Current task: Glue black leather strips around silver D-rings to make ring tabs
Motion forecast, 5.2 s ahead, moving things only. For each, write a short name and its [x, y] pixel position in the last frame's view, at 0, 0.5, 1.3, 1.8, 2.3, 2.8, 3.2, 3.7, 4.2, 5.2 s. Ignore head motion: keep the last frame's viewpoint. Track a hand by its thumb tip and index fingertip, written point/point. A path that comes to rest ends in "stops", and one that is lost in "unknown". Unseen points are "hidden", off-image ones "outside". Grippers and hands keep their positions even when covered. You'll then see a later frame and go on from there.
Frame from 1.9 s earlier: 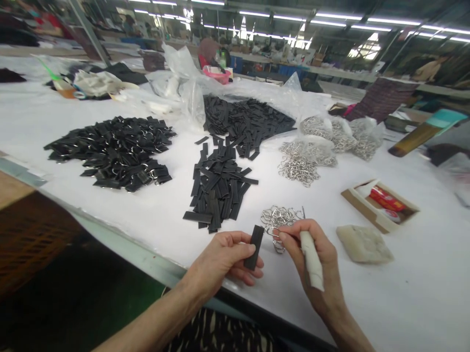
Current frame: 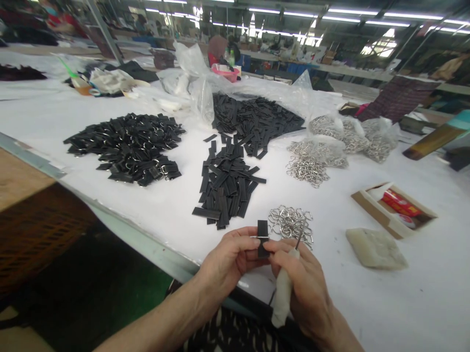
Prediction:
white-wrapped glue applicator tool: [284, 286] [291, 267] [291, 258] [293, 252] [290, 253] [285, 253] [288, 256] [411, 289] outside outside
black leather strip: [263, 239] [263, 237] [263, 238] [264, 236] [263, 235] [262, 234] [266, 233] [283, 239] [330, 253] [333, 254]
silver D-ring: [263, 238] [264, 243] hidden hidden hidden hidden hidden [284, 249] [331, 264] [335, 265]
left hand: [266, 242]/[266, 234] [267, 235]/[270, 241] [270, 243]/[274, 245] [271, 243]/[277, 244] [269, 241]/[273, 243] [268, 240]/[274, 242] [273, 239]/[276, 243] [290, 240]/[291, 249] [337, 255]/[337, 266] [343, 258]/[347, 267]
right hand: [273, 260]/[263, 267] [273, 245]/[277, 243] [272, 239]/[276, 238] [273, 236]/[279, 237] [271, 235]/[276, 237] [270, 236]/[274, 237] [274, 238]/[278, 237] [365, 260]/[358, 240] [435, 251]/[437, 273] [413, 255]/[413, 272]

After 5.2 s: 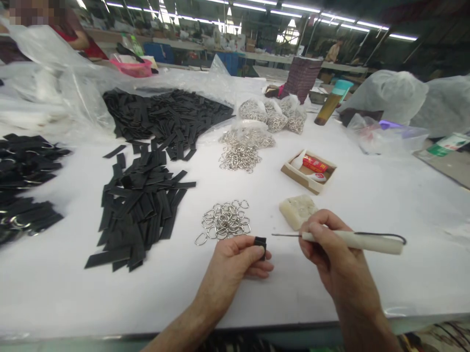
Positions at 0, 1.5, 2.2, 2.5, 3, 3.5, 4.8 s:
white-wrapped glue applicator tool: [347, 240] [321, 241] [290, 258] [287, 264] [232, 281] [236, 277] [218, 267]
black leather strip: [260, 246] [241, 251] [190, 253] [116, 248] hidden hidden hidden
silver D-ring: [262, 258] [243, 263] [193, 264] [126, 244] hidden hidden hidden
black leather strip: [108, 257] [108, 257] [108, 257] [108, 257] [108, 257] [112, 272] [197, 279]
left hand: [267, 247]/[273, 253] [247, 248]/[247, 257] [197, 246]/[198, 256] [124, 248]/[127, 250] [64, 251]/[65, 245] [99, 280]/[119, 274] [189, 282]/[200, 294]
right hand: [310, 222]/[314, 237] [281, 234]/[287, 221] [268, 243]/[260, 235] [255, 246]/[255, 240] [233, 267]/[218, 263] [238, 272]/[220, 263] [209, 259]/[204, 265]

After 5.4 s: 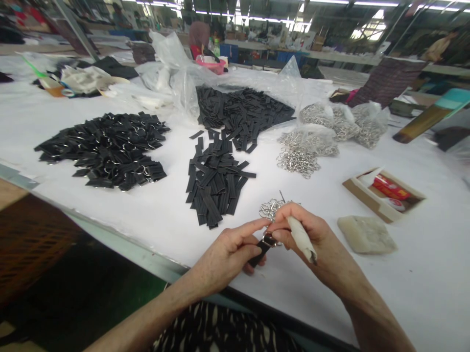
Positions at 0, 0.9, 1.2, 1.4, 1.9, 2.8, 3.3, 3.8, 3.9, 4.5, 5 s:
white-wrapped glue applicator tool: [300, 235] [282, 273] [288, 267] [291, 254] [291, 248] [290, 241] [291, 241] [303, 244] [344, 250] outside [457, 246]
black leather strip: [260, 250] [256, 238] [257, 232] [259, 231] [260, 231] [261, 231] [261, 230] [262, 234] [264, 235] [283, 234] [298, 238]
silver D-ring: [267, 240] [256, 234] [260, 241] [262, 239] hidden hidden hidden [264, 245] [266, 245] [287, 244] [302, 248]
left hand: [261, 247]/[272, 221] [259, 235]/[258, 230] [264, 232]/[258, 235] [261, 229]/[267, 236] [266, 237]/[269, 242] [270, 237]/[275, 237] [270, 235]/[273, 238] [269, 234]/[272, 240] [269, 233]/[272, 241] [293, 233]/[293, 240] [307, 238]/[304, 243]
right hand: [276, 231]/[278, 235] [269, 253]/[257, 259] [270, 249]/[268, 245] [271, 239]/[275, 237] [271, 238]/[275, 233] [272, 234]/[278, 232] [272, 234]/[278, 231] [280, 230]/[287, 231] [309, 232]/[310, 226] [430, 241]/[423, 250] [410, 222]/[406, 241]

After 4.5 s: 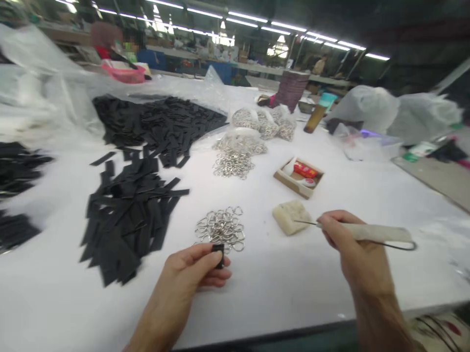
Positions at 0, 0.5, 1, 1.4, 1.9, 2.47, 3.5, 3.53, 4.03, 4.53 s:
white-wrapped glue applicator tool: [365, 233] [338, 213] [363, 222] [303, 232] [281, 229] [292, 222] [256, 286] [255, 288] [222, 301] [220, 293]
black leather strip: [218, 255] [237, 251] [234, 255] [232, 259] [231, 261] [229, 272] [134, 272] [117, 274] hidden hidden
silver D-ring: [220, 267] [239, 262] [236, 267] [234, 271] [233, 273] [229, 285] [137, 284] [120, 285] hidden hidden
left hand: [226, 252]/[228, 258] [242, 250]/[242, 255] [240, 251]/[243, 260] [238, 258]/[242, 262] [237, 262]/[241, 265] [236, 270]/[239, 282] [141, 274]/[147, 272] [122, 272]/[128, 270] [47, 266]/[66, 248] unknown
right hand: [322, 217]/[323, 224] [312, 204]/[314, 220] [321, 208]/[324, 219] [272, 225]/[272, 240] [255, 228]/[257, 243] [265, 221]/[267, 239] [226, 272]/[224, 264] [226, 274]/[223, 265] [224, 282]/[209, 279] [223, 271]/[211, 275]

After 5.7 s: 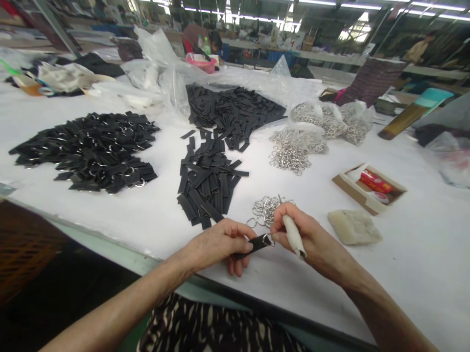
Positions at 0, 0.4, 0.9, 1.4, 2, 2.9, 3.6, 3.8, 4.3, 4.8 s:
white-wrapped glue applicator tool: [292, 234] [294, 232] [301, 256] [274, 282] [282, 263] [279, 257] [283, 252] [284, 249] [276, 251] [275, 252]
black leather strip: [251, 246] [259, 241] [259, 243] [257, 237] [256, 233] stops
silver D-ring: [268, 239] [269, 241] [260, 237] [259, 236] [258, 238] hidden hidden hidden hidden hidden
left hand: [258, 249]/[261, 256] [256, 245]/[264, 258] [265, 243]/[262, 222] [260, 236]/[259, 231] [260, 232]/[262, 236] [261, 237]/[263, 246] [264, 239]/[268, 245] [269, 243]/[275, 240] [265, 239]/[268, 246] [266, 239]/[269, 245]
right hand: [277, 234]/[278, 232] [273, 235]/[282, 233] [284, 238]/[284, 237] [268, 257]/[258, 269] [268, 243]/[270, 240] [262, 239]/[268, 241] [267, 238]/[271, 237] [267, 236]/[272, 236] [263, 239]/[265, 237] [264, 239]/[266, 239]

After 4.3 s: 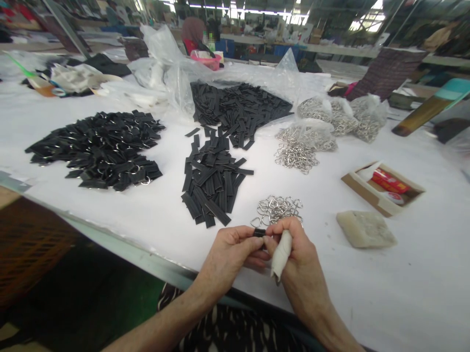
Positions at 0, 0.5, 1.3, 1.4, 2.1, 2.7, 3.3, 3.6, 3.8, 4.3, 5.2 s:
white-wrapped glue applicator tool: [281, 252] [281, 253] [280, 252] [287, 253] [309, 263] [342, 274] outside [434, 243] [446, 249] [405, 255] [366, 232]
black leather strip: [259, 233] [260, 232] [259, 231] [258, 236] [267, 236] [270, 236] [304, 239] [306, 239] [304, 239] [300, 242] [298, 250]
silver D-ring: hidden hidden hidden [260, 246] [269, 247] [272, 247] [306, 250] [308, 250] [306, 250] [303, 254] [299, 262]
left hand: [270, 239]/[273, 247] [271, 240]/[275, 246] [269, 238]/[270, 245] [267, 237]/[268, 244] [276, 236]/[274, 244] [279, 236]/[277, 244] [315, 241]/[312, 249] [317, 241]/[313, 248] [316, 241]/[310, 249] [309, 246]/[311, 254] [307, 252]/[307, 266]
right hand: [268, 239]/[270, 238] [269, 239]/[271, 239] [268, 238]/[269, 237] [273, 237]/[275, 238] [311, 247]/[300, 248] [318, 250]/[317, 241] [423, 229]/[423, 247] [397, 221]/[400, 238] [400, 225]/[403, 243] [357, 230]/[360, 249] [333, 221]/[342, 242]

